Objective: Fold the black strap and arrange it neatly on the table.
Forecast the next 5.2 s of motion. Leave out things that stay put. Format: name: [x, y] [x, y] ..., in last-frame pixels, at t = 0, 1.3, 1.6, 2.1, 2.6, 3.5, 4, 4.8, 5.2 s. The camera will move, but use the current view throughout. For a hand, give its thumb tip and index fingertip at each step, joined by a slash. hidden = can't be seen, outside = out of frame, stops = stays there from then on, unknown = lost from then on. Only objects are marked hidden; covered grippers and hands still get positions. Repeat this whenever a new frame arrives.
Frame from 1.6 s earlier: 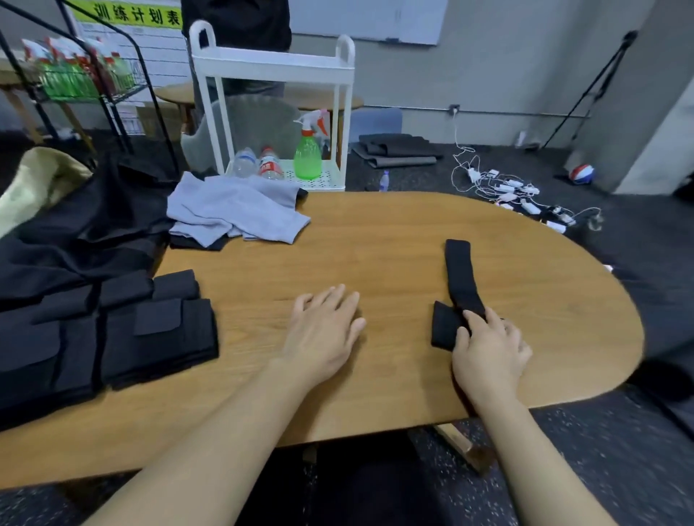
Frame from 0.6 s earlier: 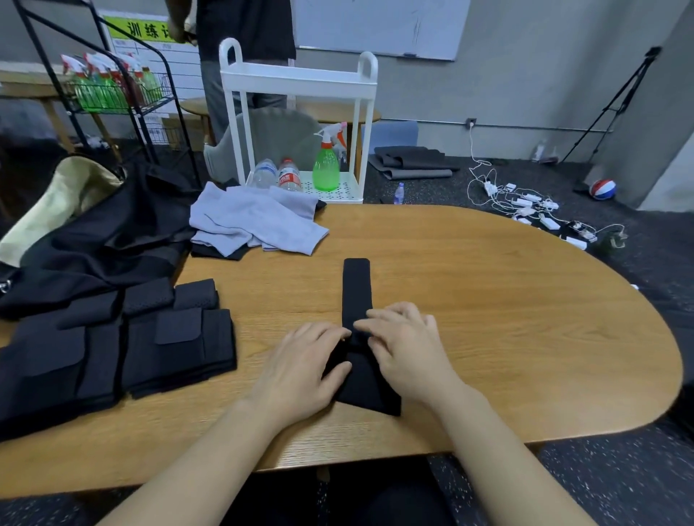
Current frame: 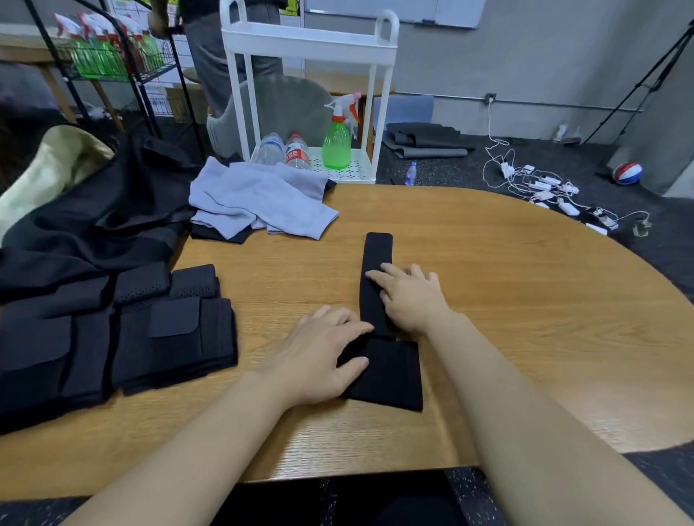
black wrap with velcro strap: [380, 352] [379, 353] [381, 328] [377, 326] [374, 331] [375, 351] [377, 329] [373, 315] [366, 314]
left hand: [369, 352]/[378, 316] [357, 355]/[364, 361] [361, 328]/[363, 322] [365, 332]/[348, 298] [366, 346]/[375, 320] [374, 375]/[362, 359] [358, 340]/[353, 327] [361, 324]/[334, 283] [357, 312]/[362, 280]
right hand: [382, 286]/[367, 267] [389, 398]/[383, 357] [387, 348]/[392, 333] [389, 338]/[405, 305] [389, 345]/[380, 331] [384, 363]/[375, 352] [393, 346]/[389, 336] [389, 319]/[414, 289] [380, 310]/[376, 291]

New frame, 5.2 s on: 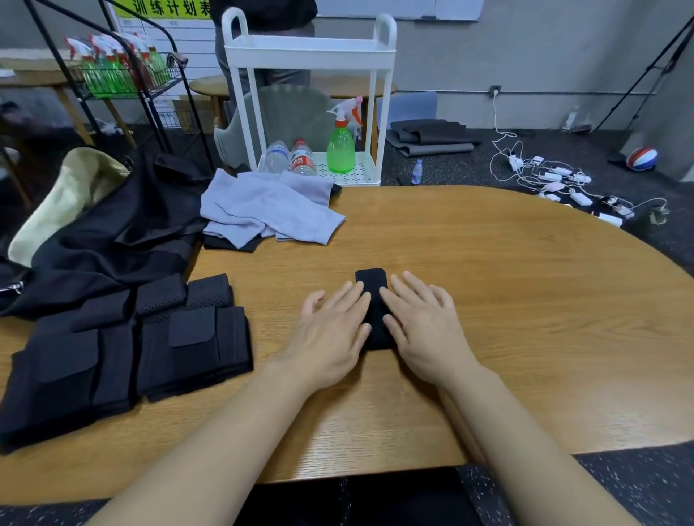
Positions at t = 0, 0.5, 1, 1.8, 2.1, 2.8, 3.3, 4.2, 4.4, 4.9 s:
black wrap with velcro strap: [375, 317] [370, 324] [368, 360] [360, 367] [360, 367] [357, 364] [372, 361] [270, 344] [220, 335] [211, 333]
left hand: [365, 316]/[369, 284] [363, 331]/[365, 296] [356, 372]/[353, 338] [347, 377]/[345, 359] [349, 379]/[346, 360] [354, 377]/[351, 346] [351, 364]/[335, 329] [219, 343]/[216, 335] [167, 333]/[165, 324] [153, 318]/[152, 298]
right hand: [389, 313]/[384, 294] [378, 325]/[370, 295] [362, 335]/[368, 303] [373, 356]/[368, 361] [370, 368]/[375, 382] [360, 344]/[371, 342] [390, 368]/[426, 348] [279, 340]/[302, 332] [230, 323]/[249, 308] [213, 317]/[233, 303]

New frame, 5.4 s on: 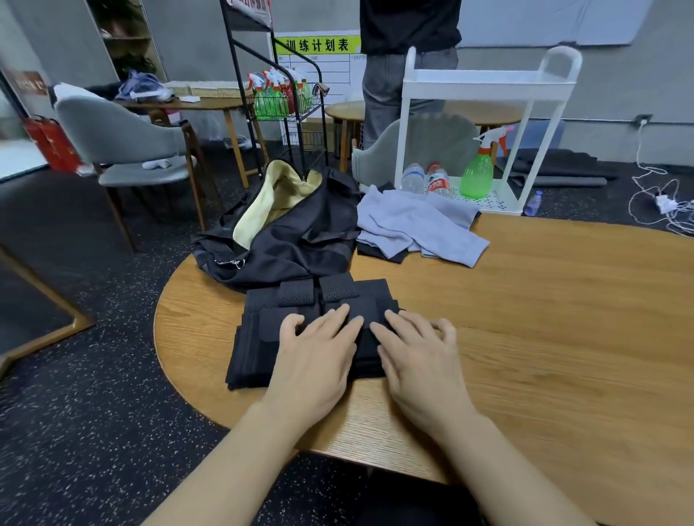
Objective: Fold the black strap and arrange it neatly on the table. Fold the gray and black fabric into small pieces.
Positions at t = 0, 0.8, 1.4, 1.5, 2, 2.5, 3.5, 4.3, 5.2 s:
black wrap with velcro strap: [367, 338] [354, 322] stops
gray fabric sleeve: [442, 233] [442, 233] [442, 233] [442, 233] [446, 228] [485, 266] [532, 292] [642, 354] [665, 388]
pile of gray and black fabric sleeves: [399, 223] [399, 223] [399, 223] [399, 223] [405, 219] [443, 249] [471, 269] [477, 283] [477, 283]
left hand: [347, 346]/[353, 331] [399, 280]/[405, 262] [408, 239]/[413, 233] [405, 230]/[406, 223] [405, 239]/[403, 243] [449, 282]/[448, 282] [487, 313]/[495, 274] [646, 343]/[611, 311] [653, 347]/[629, 359]
right hand: [386, 348]/[378, 335] [438, 282]/[427, 266] [439, 244]/[434, 240] [435, 235]/[432, 224] [430, 241]/[424, 232] [483, 286]/[473, 271] [561, 312]/[555, 319] outside outside/[672, 326]

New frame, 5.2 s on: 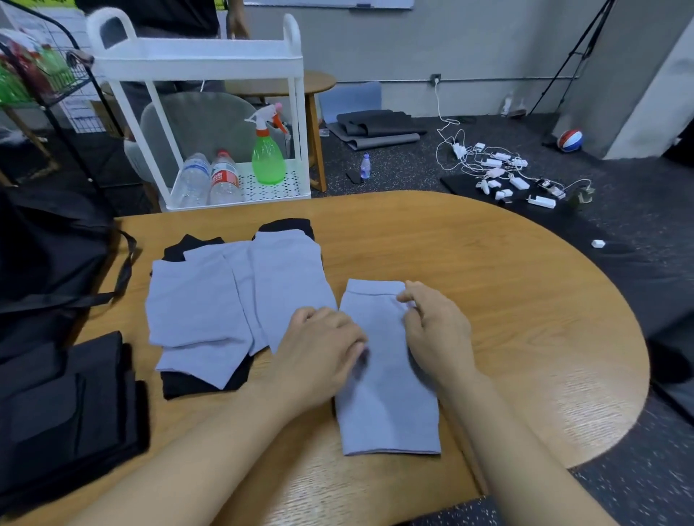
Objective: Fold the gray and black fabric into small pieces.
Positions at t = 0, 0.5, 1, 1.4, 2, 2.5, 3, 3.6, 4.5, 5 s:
gray fabric sleeve: [385, 369] [381, 366] [381, 366] [381, 366] [381, 366] [379, 368] [380, 349] [382, 347] [382, 353] [410, 353]
left hand: [364, 339]/[367, 344] [372, 332]/[361, 289] [364, 323]/[349, 277] [374, 395]/[365, 336] [363, 412]/[355, 375] [346, 418]/[345, 423] [356, 347]/[347, 369] [345, 350]/[328, 359] [385, 422]/[369, 356] [373, 376]/[365, 322]
right hand: [418, 311]/[401, 298] [372, 319]/[390, 283] [408, 316]/[426, 288] [381, 389]/[391, 339] [415, 392]/[417, 346] [420, 472]/[392, 409] [418, 362]/[417, 375] [426, 363]/[438, 371] [409, 431]/[409, 352] [386, 427]/[398, 408]

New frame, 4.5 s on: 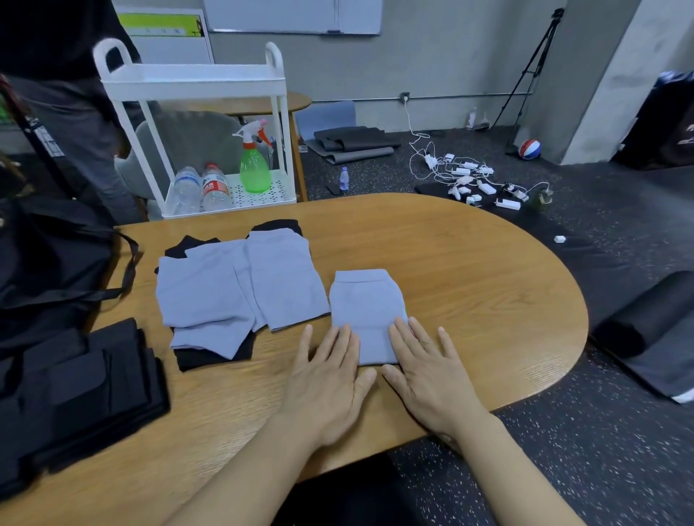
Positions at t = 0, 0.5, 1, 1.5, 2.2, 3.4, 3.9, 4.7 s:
gray fabric sleeve: [369, 317] [392, 317] [396, 320] [391, 315] [398, 321] [384, 339] [384, 339] [385, 332]
left hand: [374, 367]/[357, 324] [362, 333]/[352, 297] [359, 309]/[349, 278] [403, 338]/[386, 348] [381, 314]/[382, 318] [363, 333]/[365, 337] [367, 391]/[371, 375] [365, 320]/[360, 335]
right hand: [393, 368]/[391, 318] [376, 375]/[385, 366] [402, 341]/[399, 330] [413, 325]/[409, 324] [396, 342]/[406, 342] [411, 349]/[409, 350] [415, 402]/[391, 362] [412, 337]/[416, 337]

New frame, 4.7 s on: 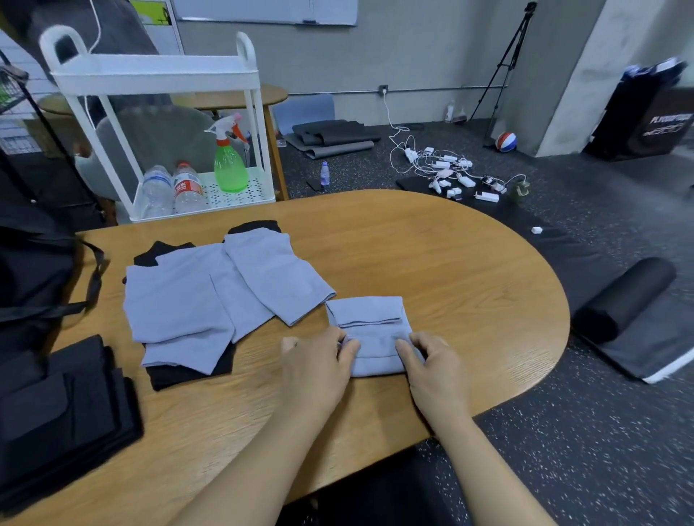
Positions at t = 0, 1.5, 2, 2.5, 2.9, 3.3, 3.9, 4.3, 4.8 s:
gray fabric sleeve: [371, 336] [377, 334] [377, 334] [380, 338] [377, 324] [378, 326] [379, 320] stops
left hand: [350, 325]/[346, 341] [372, 394]/[358, 354] [367, 385]/[356, 346] [375, 357]/[372, 357] [356, 310]/[340, 337] [349, 304]/[340, 326] [343, 288]/[327, 292] [395, 333]/[368, 297] [381, 333]/[350, 303]
right hand: [399, 340]/[403, 340] [388, 375]/[399, 342] [411, 358]/[415, 319] [410, 365]/[390, 357] [397, 306]/[403, 316] [403, 300]/[405, 302] [382, 328]/[380, 301] [390, 345]/[381, 314] [401, 332]/[400, 295]

